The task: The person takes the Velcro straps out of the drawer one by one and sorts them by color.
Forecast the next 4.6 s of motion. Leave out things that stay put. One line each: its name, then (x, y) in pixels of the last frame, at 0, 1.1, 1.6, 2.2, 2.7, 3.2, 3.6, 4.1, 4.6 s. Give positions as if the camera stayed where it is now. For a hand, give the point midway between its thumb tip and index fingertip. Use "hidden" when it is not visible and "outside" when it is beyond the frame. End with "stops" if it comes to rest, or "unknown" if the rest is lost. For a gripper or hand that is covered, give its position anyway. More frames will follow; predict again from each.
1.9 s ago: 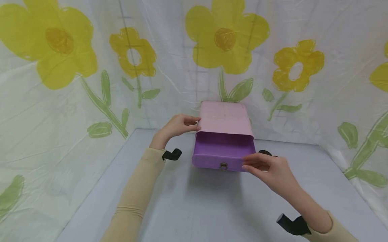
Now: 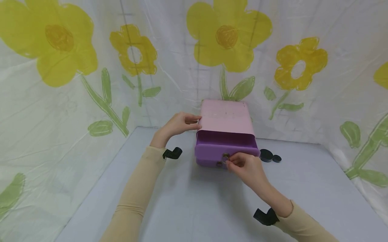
purple top drawer: (227, 150) (226, 139) stops
right hand: (225, 164) (224, 149) (224, 146) (224, 145) (225, 145) (228, 153) (226, 158) (221, 158) (217, 157)

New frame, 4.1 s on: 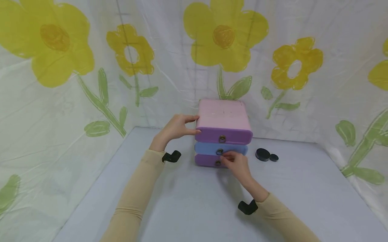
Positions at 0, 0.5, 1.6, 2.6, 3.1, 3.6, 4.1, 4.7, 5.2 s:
blue drawer: (221, 149) (219, 149) (219, 149) (219, 153) (218, 157) (219, 161) (219, 164) (219, 168) (219, 169)
right hand: (219, 157) (215, 157) (215, 158) (214, 164) (215, 168) (215, 173) (215, 178) (215, 183) (216, 185)

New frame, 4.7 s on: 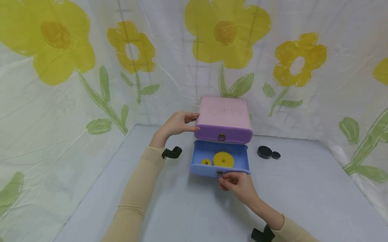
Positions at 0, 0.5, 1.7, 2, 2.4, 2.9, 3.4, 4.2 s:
right hand: (217, 181) (217, 183) (228, 178) (230, 172) (232, 162) (227, 158) (222, 157) (221, 160)

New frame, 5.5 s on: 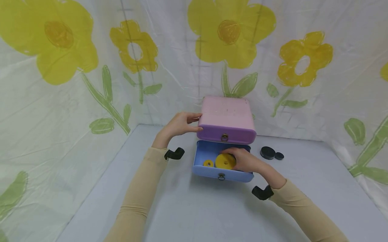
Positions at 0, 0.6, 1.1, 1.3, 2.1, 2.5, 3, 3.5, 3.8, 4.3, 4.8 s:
large yellow Velcro roll: (226, 161) (228, 159) (235, 157) (240, 157) (255, 158) (263, 159) (269, 161) (271, 162) (271, 164) stops
right hand: (223, 162) (225, 159) (232, 157) (236, 156) (252, 157) (259, 157) (265, 161) (267, 161) (266, 163) stops

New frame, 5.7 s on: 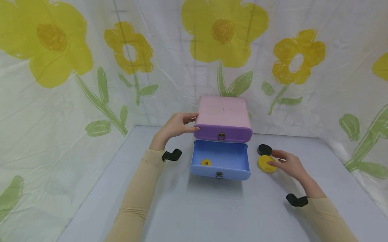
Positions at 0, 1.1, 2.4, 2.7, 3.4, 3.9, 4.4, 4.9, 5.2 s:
small yellow Velcro roll: (206, 163) (206, 163) (206, 163) (206, 163) (206, 163) (206, 164) (208, 162) (215, 160) (221, 159)
right hand: (267, 157) (250, 155) (218, 158) (211, 160) (205, 163) (205, 163) (207, 163) (213, 160) (219, 159)

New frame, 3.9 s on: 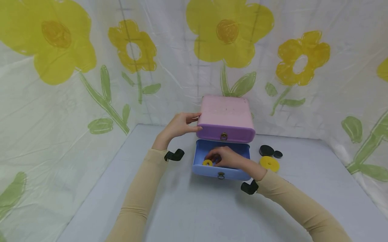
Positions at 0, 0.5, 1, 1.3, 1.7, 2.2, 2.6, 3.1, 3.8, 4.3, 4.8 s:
small yellow Velcro roll: (208, 163) (210, 162) (217, 160) (224, 159) (231, 156) (244, 153) (257, 151) (269, 152) (280, 158) (283, 161) (285, 164)
right hand: (207, 163) (209, 162) (215, 160) (221, 159) (230, 158) (243, 154) (255, 153) (267, 153) (278, 158) (281, 161) (283, 166)

